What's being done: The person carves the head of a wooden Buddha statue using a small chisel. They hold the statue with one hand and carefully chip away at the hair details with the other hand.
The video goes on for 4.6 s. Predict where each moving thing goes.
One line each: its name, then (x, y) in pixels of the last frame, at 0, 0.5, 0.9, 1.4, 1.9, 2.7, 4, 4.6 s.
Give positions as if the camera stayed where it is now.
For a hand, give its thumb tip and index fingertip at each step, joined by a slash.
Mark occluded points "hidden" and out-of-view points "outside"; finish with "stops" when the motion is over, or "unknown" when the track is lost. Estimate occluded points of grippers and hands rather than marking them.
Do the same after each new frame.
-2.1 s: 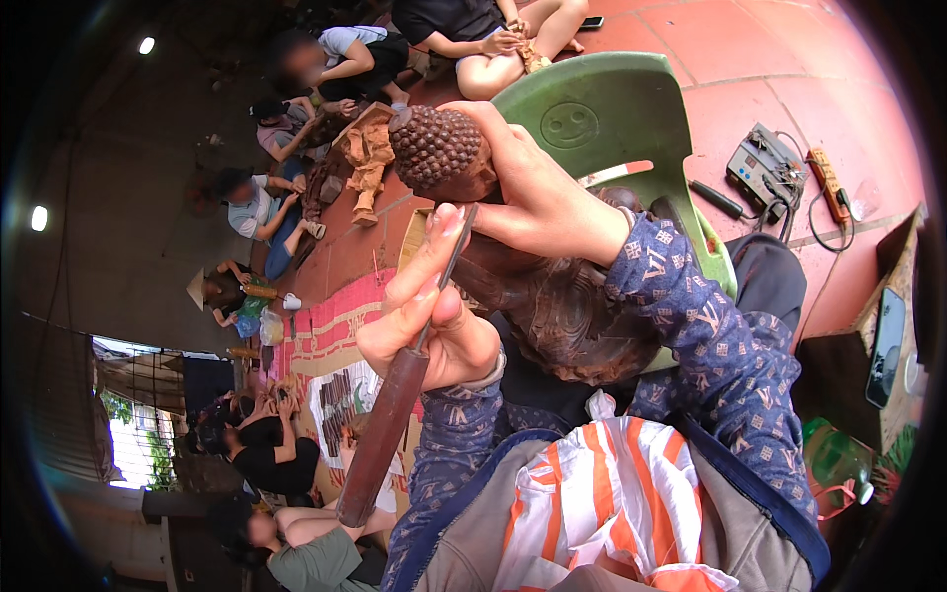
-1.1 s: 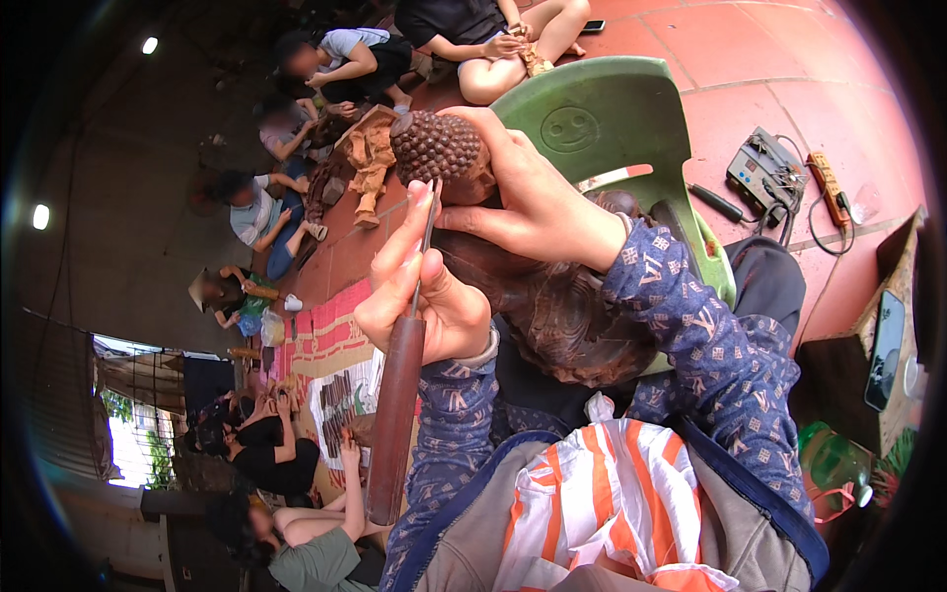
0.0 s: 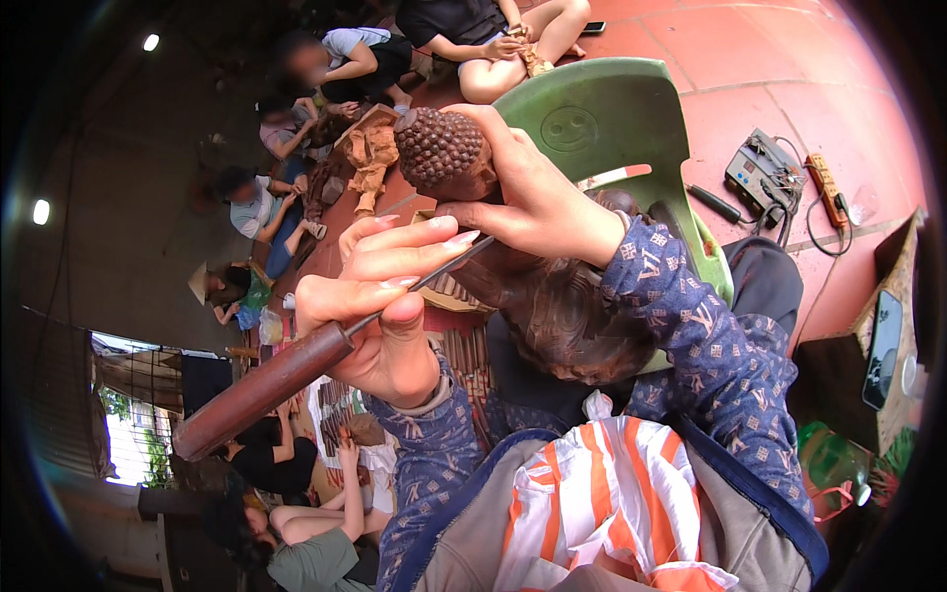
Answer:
small chisel with dark wooden handle: (326, 345) (504, 243) (646, 339) (669, 234) (669, 110) (638, 93) (664, 87) (589, 61)
dark wooden Buddha statue: (533, 269) (516, 251) (516, 251) (516, 251) (516, 251) (539, 250) (542, 254) (543, 259)
left hand: (410, 304)/(377, 280) (504, 343)/(487, 326) (516, 319)/(512, 302) (532, 300)/(525, 284) (509, 229)/(410, 174) (524, 212)/(462, 149) (525, 211)/(467, 148) (523, 209)/(466, 142)
right hand: (442, 217)/(447, 115) (543, 329)/(519, 146) (591, 379)/(584, 329) (558, 296)/(582, 276) (553, 148)/(574, 148) (523, 134)/(568, 127) (516, 150)/(548, 151) (502, 192)/(535, 165)

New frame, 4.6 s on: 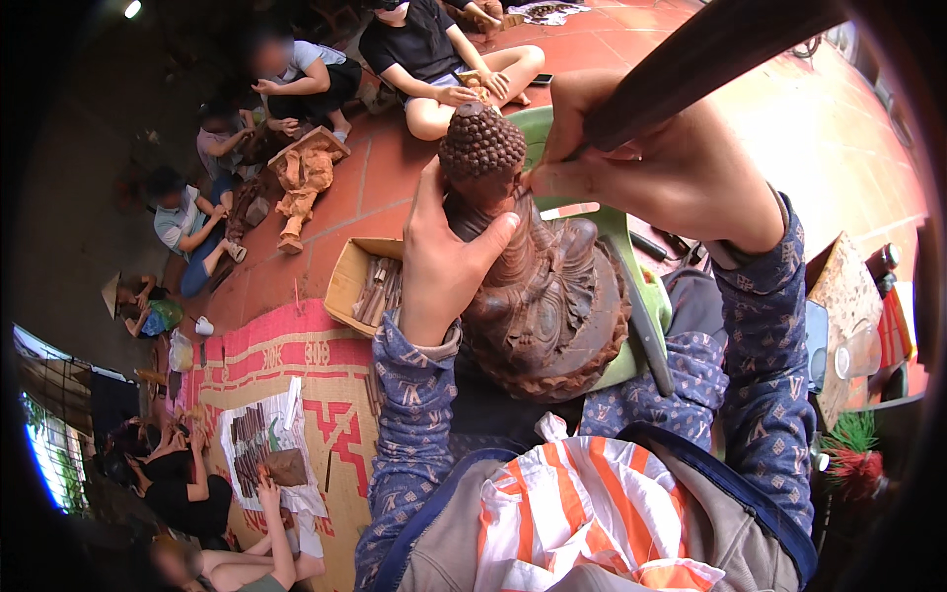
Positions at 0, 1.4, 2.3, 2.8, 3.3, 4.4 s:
small chisel with dark wooden handle: (651, 92) (581, 294) (585, 293) (587, 305) (601, 297) (641, 307)
dark wooden Buddha statue: (530, 266) (522, 247) (517, 249) (522, 248) stops
left hand: (514, 219)/(467, 150) (541, 218)/(487, 100) (537, 194)/(484, 105) (537, 185)/(486, 104) (543, 229)/(485, 109) (557, 224)/(492, 106)
right hand: (551, 180)/(587, 161) (540, 326)/(554, 288) (539, 311)/(555, 284) (518, 309)/(554, 283) (541, 309)/(571, 284) (584, 330)/(595, 288)

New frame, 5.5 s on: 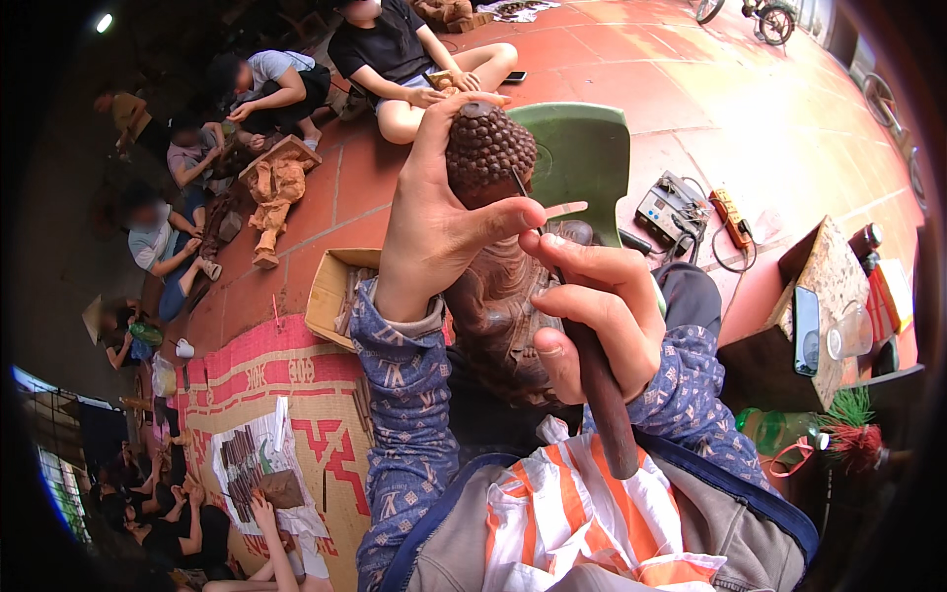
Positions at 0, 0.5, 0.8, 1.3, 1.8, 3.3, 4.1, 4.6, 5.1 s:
small chisel with dark wooden handle: (582, 329) (617, 340) (694, 260) (696, 129) (713, 107) (690, 148) (701, 162) (696, 158) (694, 117)
dark wooden Buddha statue: hidden (520, 272) (533, 272) (510, 287) (501, 300) (537, 271) stops
right hand: (526, 335)/(540, 294) (555, 302)/(546, 277) (730, 281)/(657, 212) (667, 113)/(652, 114) (669, 108)/(657, 113) (566, 168)/(617, 161) (592, 170)/(617, 164) (573, 163)/(592, 163) (569, 151)/(609, 141)

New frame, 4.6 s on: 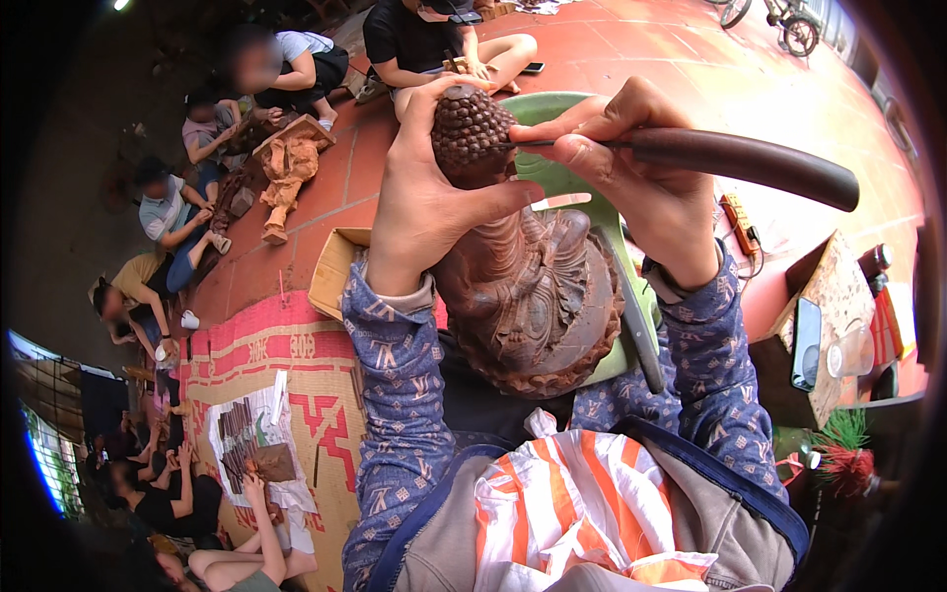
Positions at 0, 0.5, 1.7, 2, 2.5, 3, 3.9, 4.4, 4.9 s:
small chisel with dark wooden handle: (684, 148) (684, 107) (658, 253) (663, 256) (669, 241) (657, 281) (658, 250) (648, 289) (702, 220)
left hand: (525, 187)/(478, 86) (529, 187)/(479, 86) (540, 190)/(491, 78) (543, 190)/(493, 81) (553, 186)/(497, 82) (548, 190)/(497, 81) (516, 241)/(483, 193) (496, 258)/(480, 248) (510, 206)/(435, 98)
right hand: (556, 148)/(577, 149) (554, 137)/(595, 128) (525, 189)/(567, 196) (539, 197)/(573, 192) (534, 191)/(582, 195) (527, 193)/(561, 196) (557, 241)/(578, 225) (551, 301)/(555, 267) (614, 188)/(609, 191)

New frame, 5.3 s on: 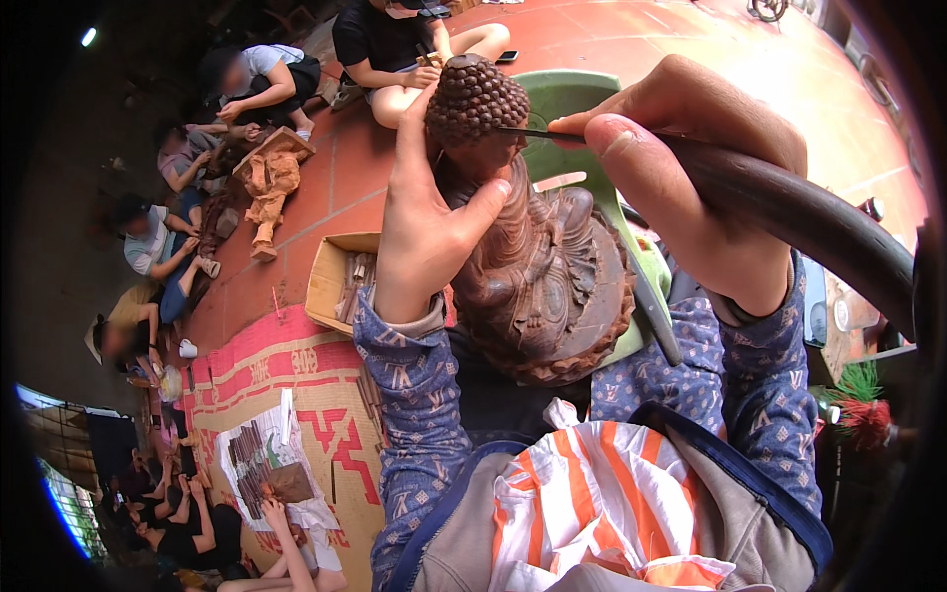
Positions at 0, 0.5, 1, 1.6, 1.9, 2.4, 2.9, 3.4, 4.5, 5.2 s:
small chisel with dark wooden handle: (725, 175) (707, 180) (660, 216) (647, 208) (646, 207) (631, 219) (640, 207) (624, 250) (619, 248) (601, 278)
dark wooden Buddha statue: (525, 241) (523, 241) (535, 235) (537, 220) (536, 218) (539, 218) (540, 218) (540, 221) (522, 230) (516, 233)
left hand: (508, 179)/(455, 80) (508, 176)/(449, 80) (550, 201)/(444, 65) (554, 169)/(460, 74) (556, 167)/(460, 71) (551, 166)/(463, 72) (554, 159)/(463, 68) (549, 168)/(459, 76) (554, 184)/(460, 69) (548, 191)/(462, 69)
right hand: (604, 128)/(608, 138) (603, 219)/(625, 185) (622, 238)/(622, 214) (632, 250)/(609, 214) (624, 234)/(609, 213) (599, 237)/(604, 224) (601, 222)/(607, 210) (580, 273)/(600, 238) (583, 279)/(589, 244) (542, 281)/(576, 257)

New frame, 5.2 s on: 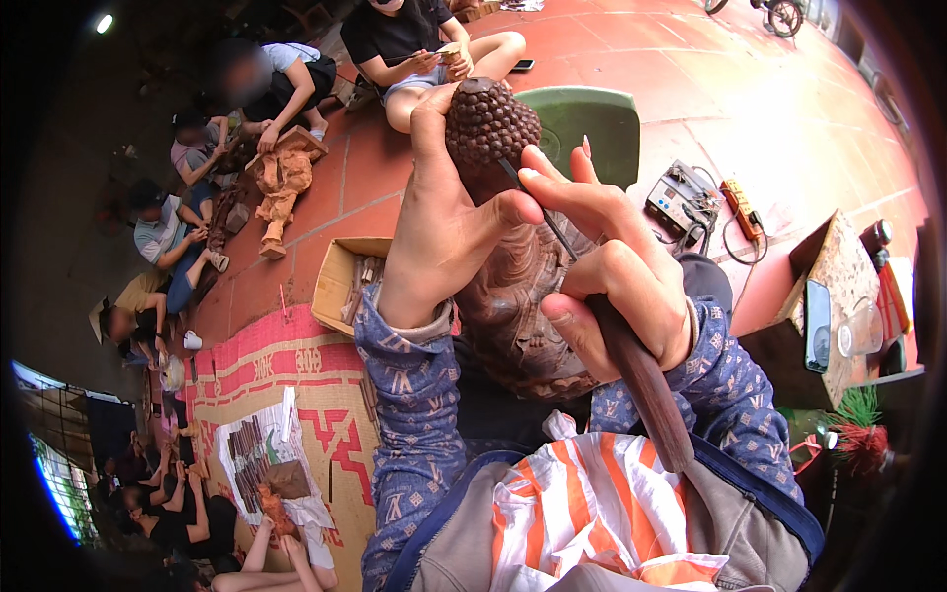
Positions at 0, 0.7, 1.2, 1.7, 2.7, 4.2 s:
small chisel with dark wooden handle: (599, 306) (565, 313) (644, 302) (613, 272) (624, 266) (429, 386)
left hand: (551, 220)/(472, 87) (550, 237)/(465, 82) (542, 204)/(470, 85) (530, 217)/(471, 93) (566, 196)/(469, 88) (525, 353)/(502, 351)
right hand: (541, 307)/(576, 284) (516, 311)/(558, 298) (591, 354)/(604, 288) (570, 298)/(567, 261) (585, 269)/(570, 249) (571, 350)/(579, 335)

